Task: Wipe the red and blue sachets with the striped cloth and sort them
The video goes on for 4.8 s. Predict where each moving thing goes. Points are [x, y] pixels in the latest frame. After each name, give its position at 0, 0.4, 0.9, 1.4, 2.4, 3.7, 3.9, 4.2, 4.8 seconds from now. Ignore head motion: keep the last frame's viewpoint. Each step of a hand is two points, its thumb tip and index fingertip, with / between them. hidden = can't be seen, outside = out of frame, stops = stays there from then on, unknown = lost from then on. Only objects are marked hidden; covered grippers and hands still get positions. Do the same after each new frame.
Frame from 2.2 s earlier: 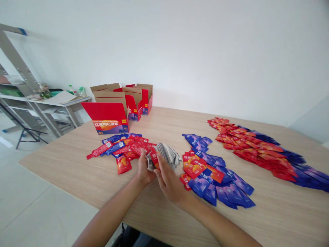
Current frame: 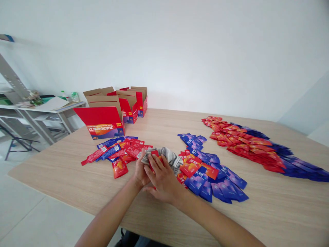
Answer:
striped cloth: [163, 157] [157, 159] [159, 157] [145, 148] [160, 160] [157, 169] [155, 166] [160, 155] [164, 164]
red sachet: [154, 157] [155, 152] [154, 153] [131, 148] [133, 151] stops
red sachet: [189, 165] [189, 165] [189, 165] [185, 163] [182, 155] [164, 154] [161, 151] [149, 158] [157, 154]
left hand: [143, 150]/[152, 156] [148, 151]/[154, 153] [155, 153]/[155, 153] [138, 145]/[138, 141] [149, 150]/[160, 152] [150, 152]/[162, 151] [145, 152]/[163, 153] [136, 152]/[152, 154] [149, 154]/[166, 155]
right hand: [144, 192]/[143, 167] [168, 164]/[154, 152] [157, 163]/[159, 144] [185, 174]/[186, 158] [187, 146]/[188, 145] [155, 165]/[159, 149] [152, 173]/[156, 151] [149, 178]/[144, 160] [148, 179]/[152, 153]

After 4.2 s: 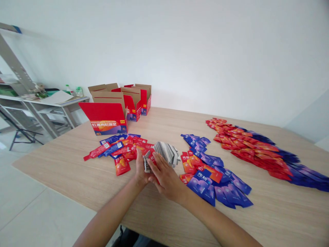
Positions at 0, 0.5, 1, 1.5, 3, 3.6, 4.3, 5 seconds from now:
striped cloth: [163, 154] [168, 164] [159, 157] hidden [154, 157] [155, 158] [162, 171] [167, 167]
red sachet: [153, 157] [161, 153] [161, 157] [164, 154] [157, 153] [161, 171] [166, 151] [162, 146]
left hand: [139, 150]/[156, 153] [152, 152]/[170, 155] [141, 147]/[157, 152] unknown
right hand: [152, 177]/[148, 159] [151, 178]/[156, 152] [161, 163]/[155, 154] [159, 166]/[162, 150] [157, 179]/[154, 156] [157, 186]/[155, 157] [166, 159]/[162, 147] [184, 141]/[183, 134]

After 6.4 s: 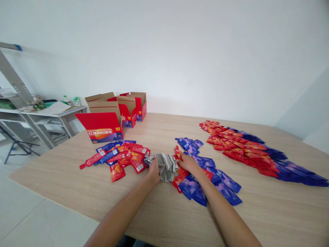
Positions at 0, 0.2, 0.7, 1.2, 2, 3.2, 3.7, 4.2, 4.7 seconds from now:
striped cloth: [166, 167] [164, 168] [163, 160] [160, 165] [155, 158] [168, 161] [158, 160] [155, 163] [162, 170]
red sachet: [179, 155] [178, 153] [167, 146] [162, 149] [158, 151] [157, 160] [159, 160] [158, 157] [163, 153]
left hand: [157, 157]/[163, 159] [158, 157]/[161, 158] [148, 151]/[159, 151] [150, 152]/[165, 152] [144, 151]/[160, 148] [148, 154]/[165, 156] [144, 153]/[163, 150] [146, 150]/[161, 149] [151, 153]/[169, 152]
right hand: [179, 161]/[180, 158] [186, 156]/[183, 158] [178, 149]/[175, 149] [165, 155]/[162, 146] [156, 168]/[155, 153] [158, 180]/[154, 164] [157, 164]/[161, 165] [164, 157]/[161, 152] [167, 157]/[161, 152]

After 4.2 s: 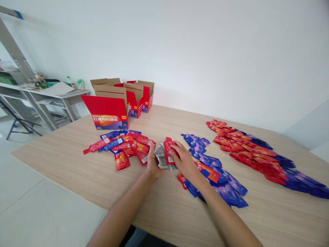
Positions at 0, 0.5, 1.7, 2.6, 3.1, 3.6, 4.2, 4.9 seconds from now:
striped cloth: [162, 156] [169, 165] [168, 153] [162, 155] [162, 153] [175, 172] [178, 170] [155, 147]
red sachet: [169, 151] [174, 148] [164, 149] [167, 157] [167, 158] [173, 148] [177, 150] [143, 138]
left hand: [153, 142]/[170, 142] [159, 145]/[178, 146] [150, 145]/[169, 143] [149, 141]/[168, 143] [147, 141]/[168, 142] [176, 155]/[183, 157] [181, 160]/[177, 152] [149, 139]/[149, 138]
right hand: [172, 151]/[168, 146] [174, 152]/[168, 146] [163, 160]/[162, 145] [161, 179]/[162, 149] [161, 173]/[162, 150] [165, 168]/[169, 141] [176, 150]/[174, 140] [180, 161]/[183, 156]

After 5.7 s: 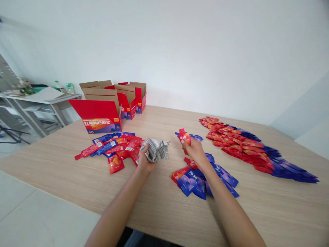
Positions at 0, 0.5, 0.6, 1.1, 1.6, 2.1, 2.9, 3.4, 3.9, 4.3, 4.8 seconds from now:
striped cloth: [156, 150] [160, 159] [158, 159] [167, 165] [153, 152] [165, 157] [165, 152] [158, 152] [159, 150] [158, 150] [156, 156]
red sachet: [185, 140] [166, 148] [165, 147] [172, 145] [160, 147] [162, 150] [155, 152] [158, 149] [160, 150] [160, 154] [165, 151]
left hand: [149, 144]/[151, 143] [156, 145]/[166, 148] [151, 144]/[165, 145] [157, 146]/[175, 148] [137, 144]/[158, 139] [150, 146]/[170, 144] [144, 145]/[161, 145] [144, 144]/[162, 141] [148, 143]/[163, 142] [146, 142]/[161, 140] [143, 143]/[161, 140]
right hand: [183, 141]/[183, 143] [163, 150]/[165, 140] [162, 150]/[164, 140] [171, 145]/[169, 138] [157, 159]/[157, 146] [156, 166]/[162, 142] [155, 161]/[152, 147] [161, 162]/[155, 148] [169, 167]/[156, 151] [173, 167]/[157, 159] [165, 149]/[160, 143]

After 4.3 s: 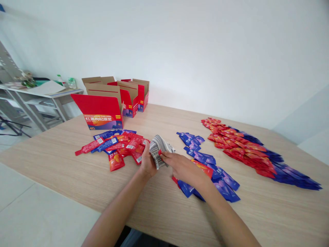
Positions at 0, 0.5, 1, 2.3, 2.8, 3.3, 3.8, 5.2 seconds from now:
striped cloth: [159, 149] [157, 155] [169, 165] [168, 154] [169, 167] [156, 145] [164, 151] [166, 162]
red sachet: [161, 154] [167, 150] [176, 142] [160, 150] [169, 146] [142, 139] [138, 145] [138, 145]
blue sachet: hidden hidden hidden hidden hidden [193, 151] [194, 153] [174, 140]
left hand: [148, 140]/[163, 140] [145, 141]/[163, 139] [159, 146]/[176, 149] [149, 141]/[165, 145] [173, 155]/[174, 150] [147, 137]/[148, 138] [156, 145]/[159, 145] [153, 145]/[173, 144]
right hand: [174, 167]/[158, 158] [167, 148]/[162, 143] [174, 144]/[173, 137] [157, 157]/[157, 147] [169, 149]/[165, 142] [190, 148]/[190, 145] [197, 156]/[197, 155] [171, 147]/[167, 138]

